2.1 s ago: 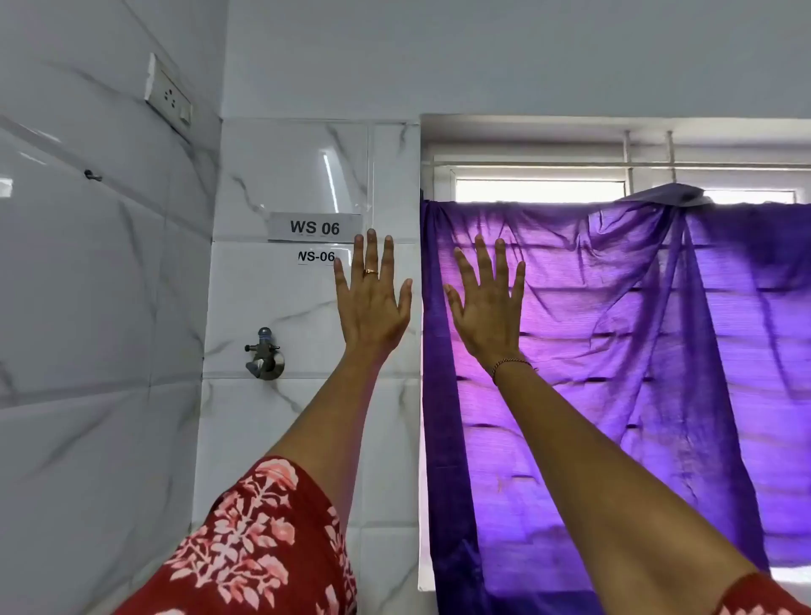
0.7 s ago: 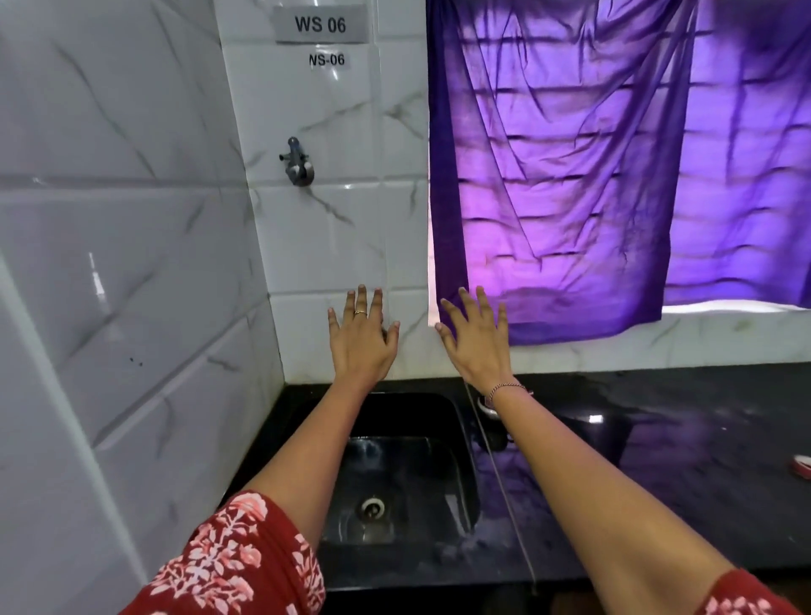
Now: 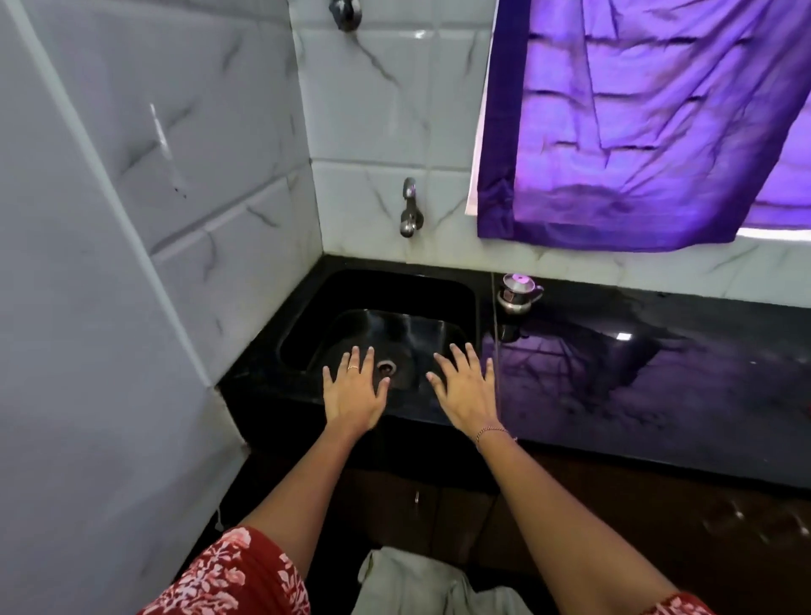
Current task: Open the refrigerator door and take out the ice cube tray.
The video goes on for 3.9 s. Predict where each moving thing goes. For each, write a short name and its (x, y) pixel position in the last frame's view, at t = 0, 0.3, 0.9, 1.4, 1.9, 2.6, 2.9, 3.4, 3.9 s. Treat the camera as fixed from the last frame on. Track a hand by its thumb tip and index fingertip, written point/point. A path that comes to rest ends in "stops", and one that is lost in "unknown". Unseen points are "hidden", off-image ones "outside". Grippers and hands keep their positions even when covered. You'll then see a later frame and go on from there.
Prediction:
left hand: (386, 374)/(368, 345) (363, 462)/(339, 431) outside outside outside unknown
right hand: (431, 371)/(438, 350) (422, 453)/(426, 433) (371, 586)/(371, 567) outside outside unknown

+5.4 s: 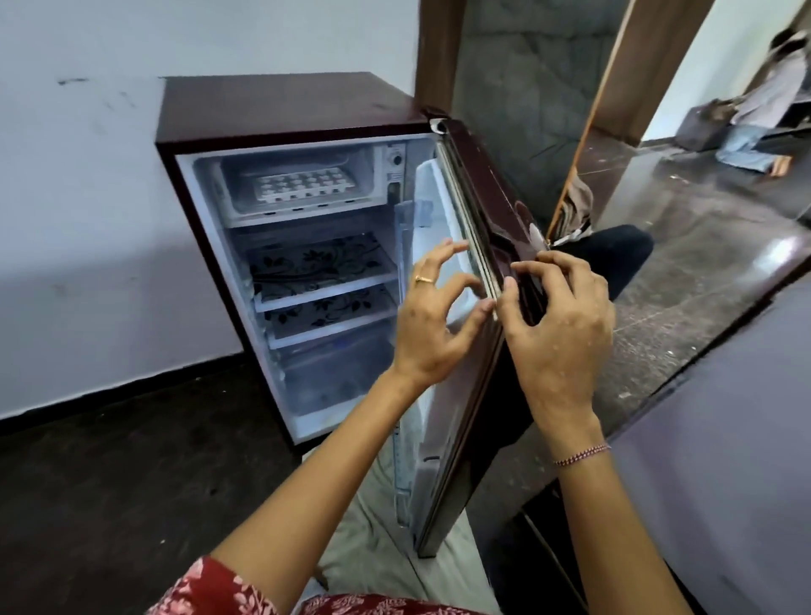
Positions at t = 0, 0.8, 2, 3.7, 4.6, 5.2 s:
maroon refrigerator door: (466, 342) (498, 337) (523, 309) stops
white ice cube tray: (304, 185) (304, 185) (304, 185) (305, 196) (311, 305) (351, 430)
left hand: (489, 294)/(482, 284) (633, 275)/(639, 230) (311, 263)/(298, 254) (272, 191)/(252, 202) (262, 302)/(240, 298) (287, 430)/(271, 421)
right hand: (513, 277)/(522, 264) (671, 263)/(696, 238) (349, 280)/(349, 275) (341, 179)/(351, 181) (360, 297)/(372, 292) (412, 421)/(424, 415)

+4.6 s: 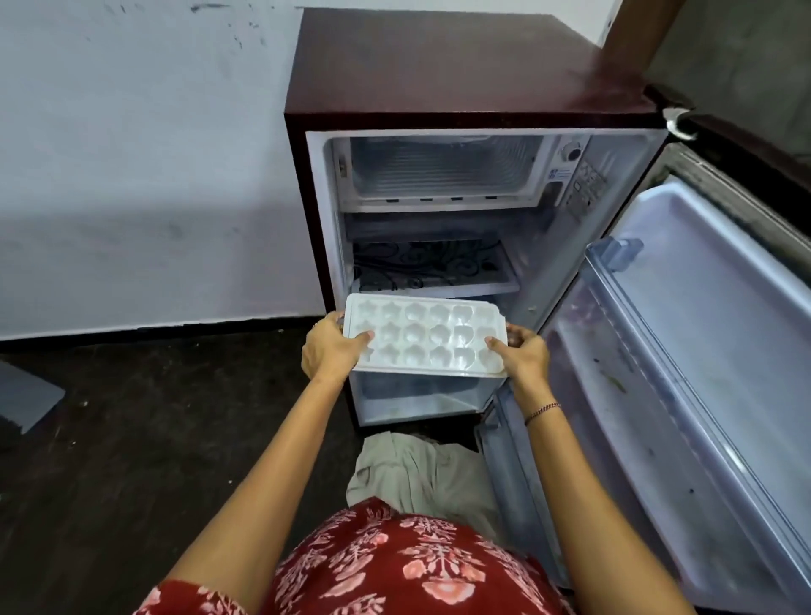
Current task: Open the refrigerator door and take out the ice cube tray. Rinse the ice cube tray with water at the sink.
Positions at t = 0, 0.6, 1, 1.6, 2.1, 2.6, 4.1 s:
white ice cube tray: (424, 336) (453, 536) outside outside outside hidden hidden
left hand: (372, 328)/(345, 314) (378, 515)/(360, 492) (425, 594)/(410, 561) outside outside unknown
right hand: (486, 340)/(500, 333) (531, 535)/(545, 526) outside outside unknown

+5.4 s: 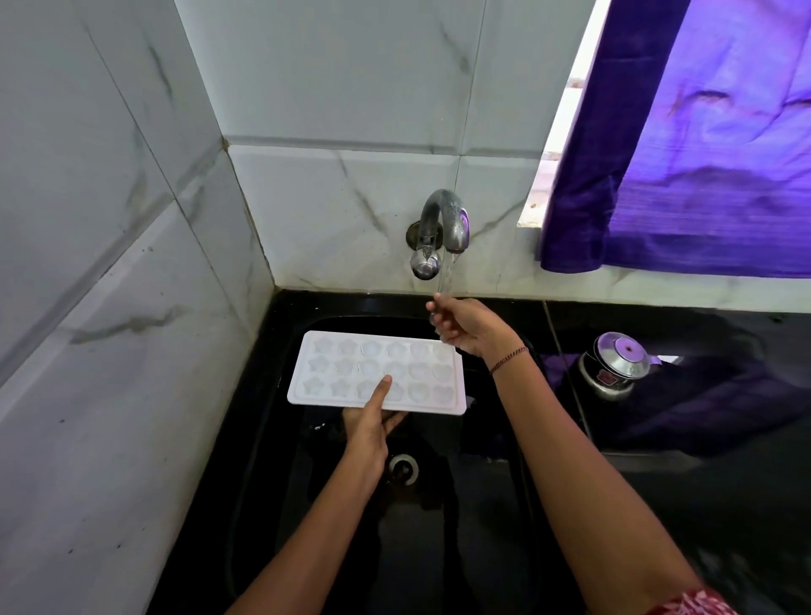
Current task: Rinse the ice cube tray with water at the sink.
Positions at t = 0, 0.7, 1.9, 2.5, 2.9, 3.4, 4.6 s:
white ice cube tray: (378, 373) (374, 359) (373, 346) (368, 344) (372, 344) (369, 333) (377, 346)
left hand: (392, 379)/(375, 370) (387, 364)/(370, 357) (383, 348)/(367, 347) (380, 347)/(364, 346) (383, 347)/(370, 349) (385, 336)/(374, 340) (393, 364)/(372, 363)
right hand: (434, 296)/(429, 310) (457, 344)/(436, 330) (451, 359)/(431, 330) (442, 361)/(425, 330) (447, 361)/(429, 328) (426, 357)/(435, 342) (440, 394)/(438, 372)

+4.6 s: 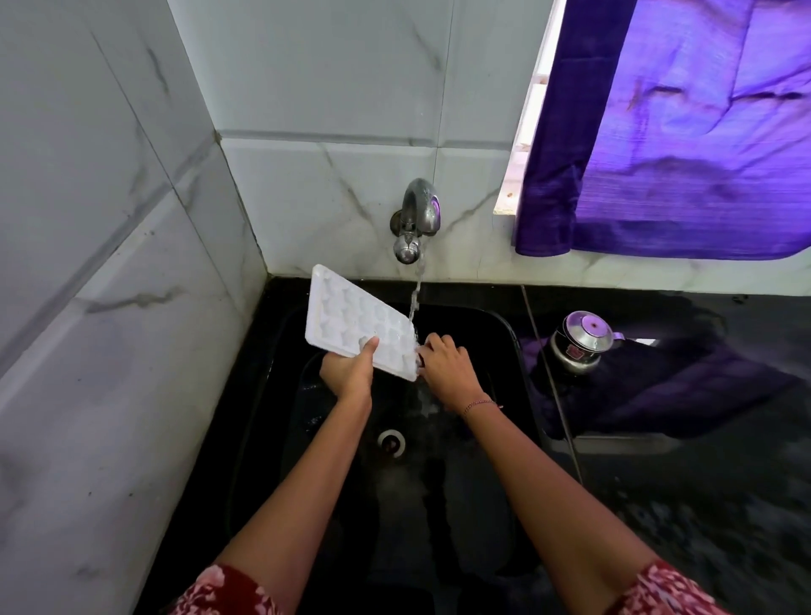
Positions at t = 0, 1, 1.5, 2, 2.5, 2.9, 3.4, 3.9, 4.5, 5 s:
white ice cube tray: (361, 323) (379, 325) (380, 320) (373, 314) (375, 311) (376, 303) (377, 298) (372, 300) (376, 315) (380, 340)
left hand: (376, 339)/(357, 339) (386, 334)/(365, 336) (384, 330)/(365, 330) (379, 321)/(361, 324) (382, 318)/(362, 321) (382, 310)/(368, 314) (383, 304)/(367, 308) (373, 306)/(362, 310) (372, 318)/(363, 319) (374, 332)/(350, 330)
right hand: (421, 368)/(419, 348) (433, 312)/(413, 298) (430, 308)/(417, 301) (406, 323)/(411, 311) (401, 318)/(410, 307) (406, 317)/(421, 307) (415, 326)/(425, 316) (415, 330)/(416, 315) (411, 372)/(412, 353) (422, 348)/(415, 329)

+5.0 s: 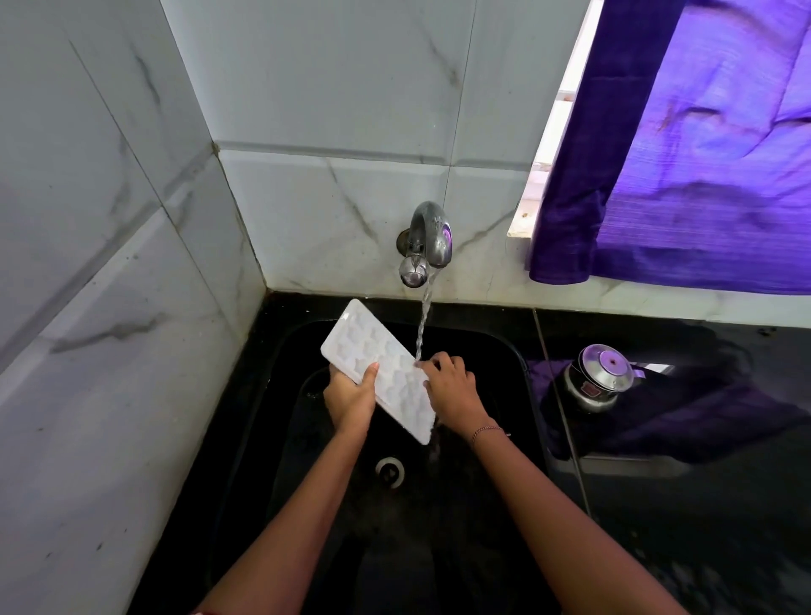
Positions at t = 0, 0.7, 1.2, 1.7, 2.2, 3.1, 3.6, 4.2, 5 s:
white ice cube tray: (381, 370) (386, 362) (393, 355) (390, 345) (396, 346) (403, 330) (399, 334) (392, 348) (394, 374)
left hand: (375, 362)/(350, 357) (376, 363)/(375, 369) (390, 359)/(380, 360) (382, 350)/(369, 349) (387, 349)/(378, 351) (388, 335)/(384, 338) (383, 340)/(377, 341) (390, 349)/(374, 354) (371, 363)/(360, 363)
right hand: (426, 379)/(419, 357) (428, 360)/(413, 340) (424, 346)/(424, 342) (406, 355)/(416, 345) (401, 373)/(419, 348) (423, 367)/(426, 349) (423, 373)/(427, 353) (417, 397)/(412, 368) (425, 377)/(422, 388)

